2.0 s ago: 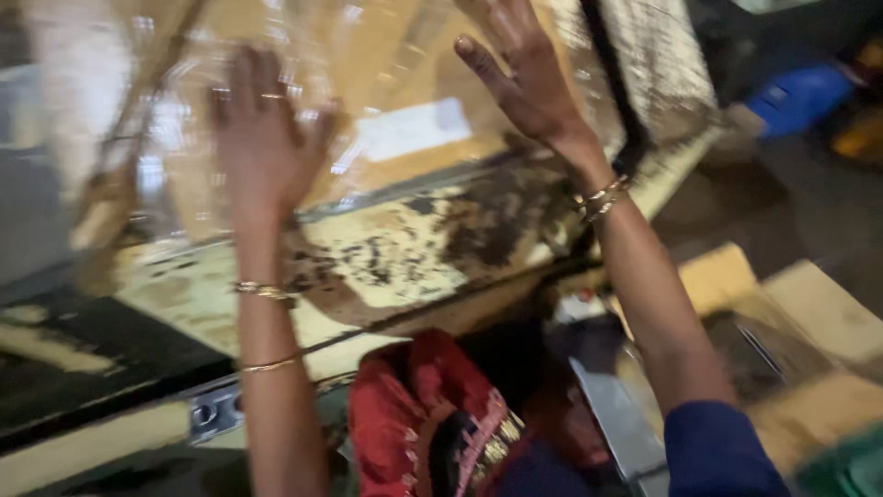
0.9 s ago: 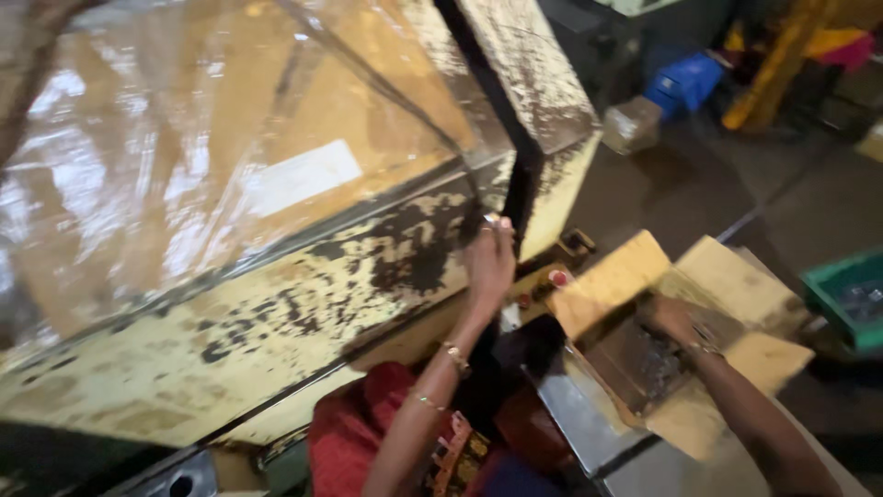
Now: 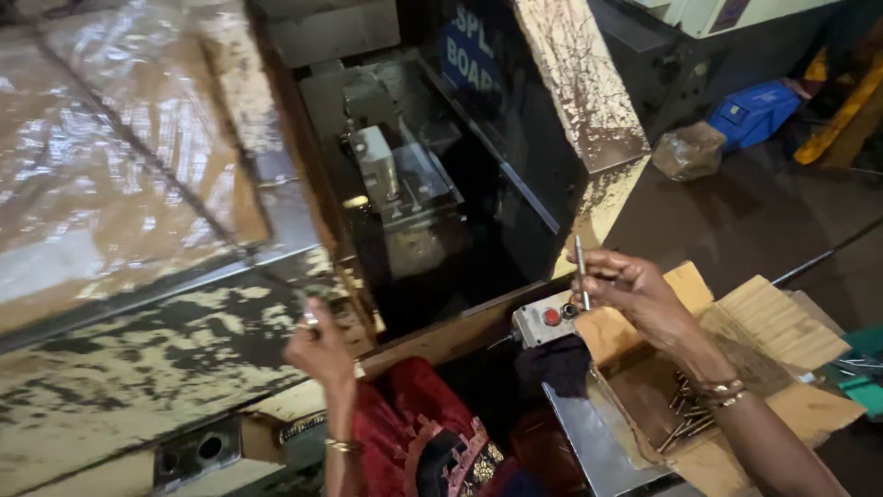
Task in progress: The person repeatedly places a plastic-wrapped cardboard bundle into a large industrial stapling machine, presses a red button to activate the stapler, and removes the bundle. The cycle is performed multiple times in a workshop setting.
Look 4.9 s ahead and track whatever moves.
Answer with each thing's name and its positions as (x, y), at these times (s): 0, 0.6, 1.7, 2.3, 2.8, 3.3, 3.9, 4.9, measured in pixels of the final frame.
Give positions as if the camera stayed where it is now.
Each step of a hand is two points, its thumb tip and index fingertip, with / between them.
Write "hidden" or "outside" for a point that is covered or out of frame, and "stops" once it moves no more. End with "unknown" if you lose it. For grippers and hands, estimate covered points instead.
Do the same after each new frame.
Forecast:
sliding machine door with plastic-wrapped cardboard cover: (97, 235) (80, 204) (87, 177) (84, 166) (74, 174) (74, 204) (74, 204) (217, 183)
short steel rod: (582, 272) (426, 220) (386, 139) (370, 128) hidden hidden (372, 134) (389, 127)
short steel rod: hidden (379, 124) (370, 131) hidden hidden hidden hidden (511, 237)
left hand: (313, 297)/(333, 328) (317, 291)/(320, 309) (313, 304)/(319, 323) (312, 308)/(319, 328) (323, 301)/(324, 312) (258, 413)/(237, 401) (242, 429)/(229, 443) (326, 333)/(319, 343)
right hand: (586, 283)/(574, 265) (429, 219)/(424, 225) (398, 126)/(382, 129) (379, 117)/(368, 126) (384, 122)/(385, 129) (384, 123)/(381, 125) (384, 143)/(375, 133) (507, 263)/(521, 251)

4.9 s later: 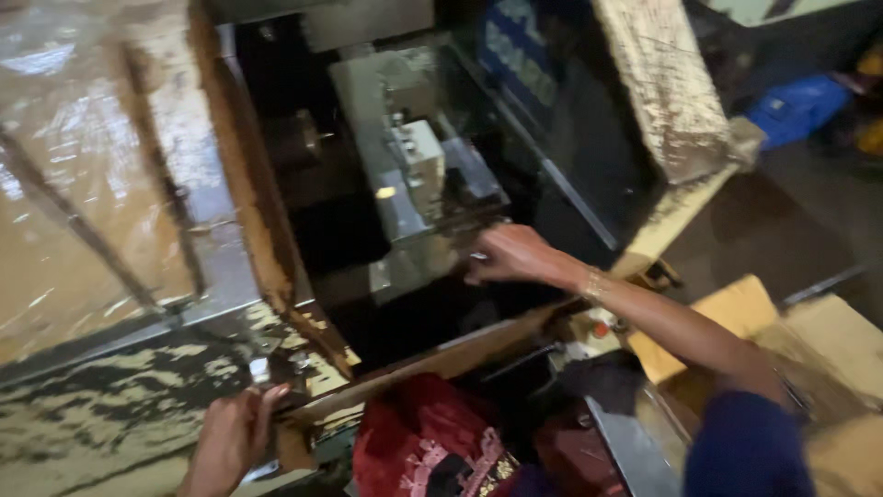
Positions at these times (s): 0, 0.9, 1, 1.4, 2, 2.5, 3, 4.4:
sliding machine door with plastic-wrapped cardboard cover: (90, 255) (20, 275) (29, 278) (56, 269) (26, 299) stops
short steel rod: (479, 257) (559, 315) (557, 341) outside hidden hidden hidden hidden
left hand: (278, 390)/(273, 399) (455, 309)/(449, 320) (469, 299)/(461, 310) (478, 289)/(460, 301) (419, 351)/(414, 343) (375, 387)/(360, 388) (236, 435)/(230, 401) (231, 481)/(208, 464)
right hand: (477, 277)/(491, 261) (546, 337)/(545, 323) (538, 336)/(526, 314) outside outside/(850, 495) (823, 489)/(822, 458) (635, 406)/(664, 397) (669, 456)/(696, 466)

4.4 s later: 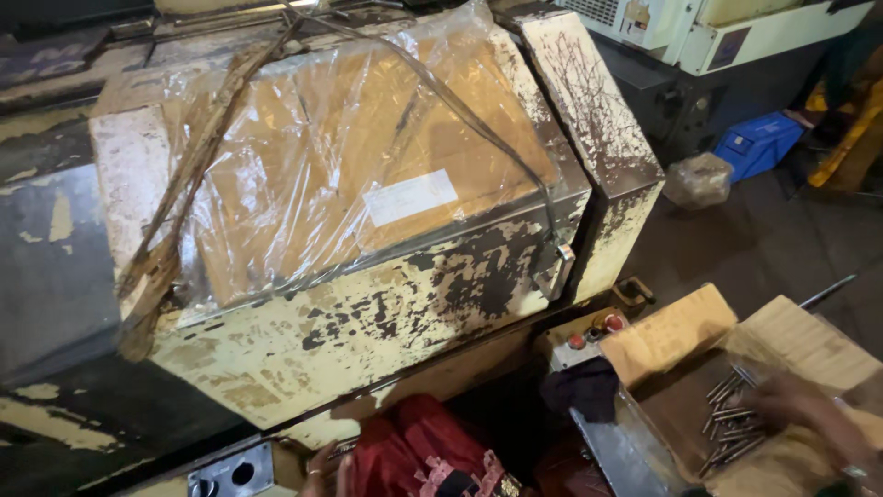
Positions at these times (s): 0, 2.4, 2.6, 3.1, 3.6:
short steel rod: hidden hidden (638, 292) (561, 179) (482, 81)
left hand: (339, 446)/(318, 431) (288, 487)/(275, 470) (317, 448)/(303, 428) (305, 396)/(287, 378) (342, 207)/(262, 163)
right hand: (731, 403)/(754, 412) (712, 355)/(712, 330) (646, 299)/(632, 288) (579, 179)/(559, 183) (478, 94)/(469, 76)

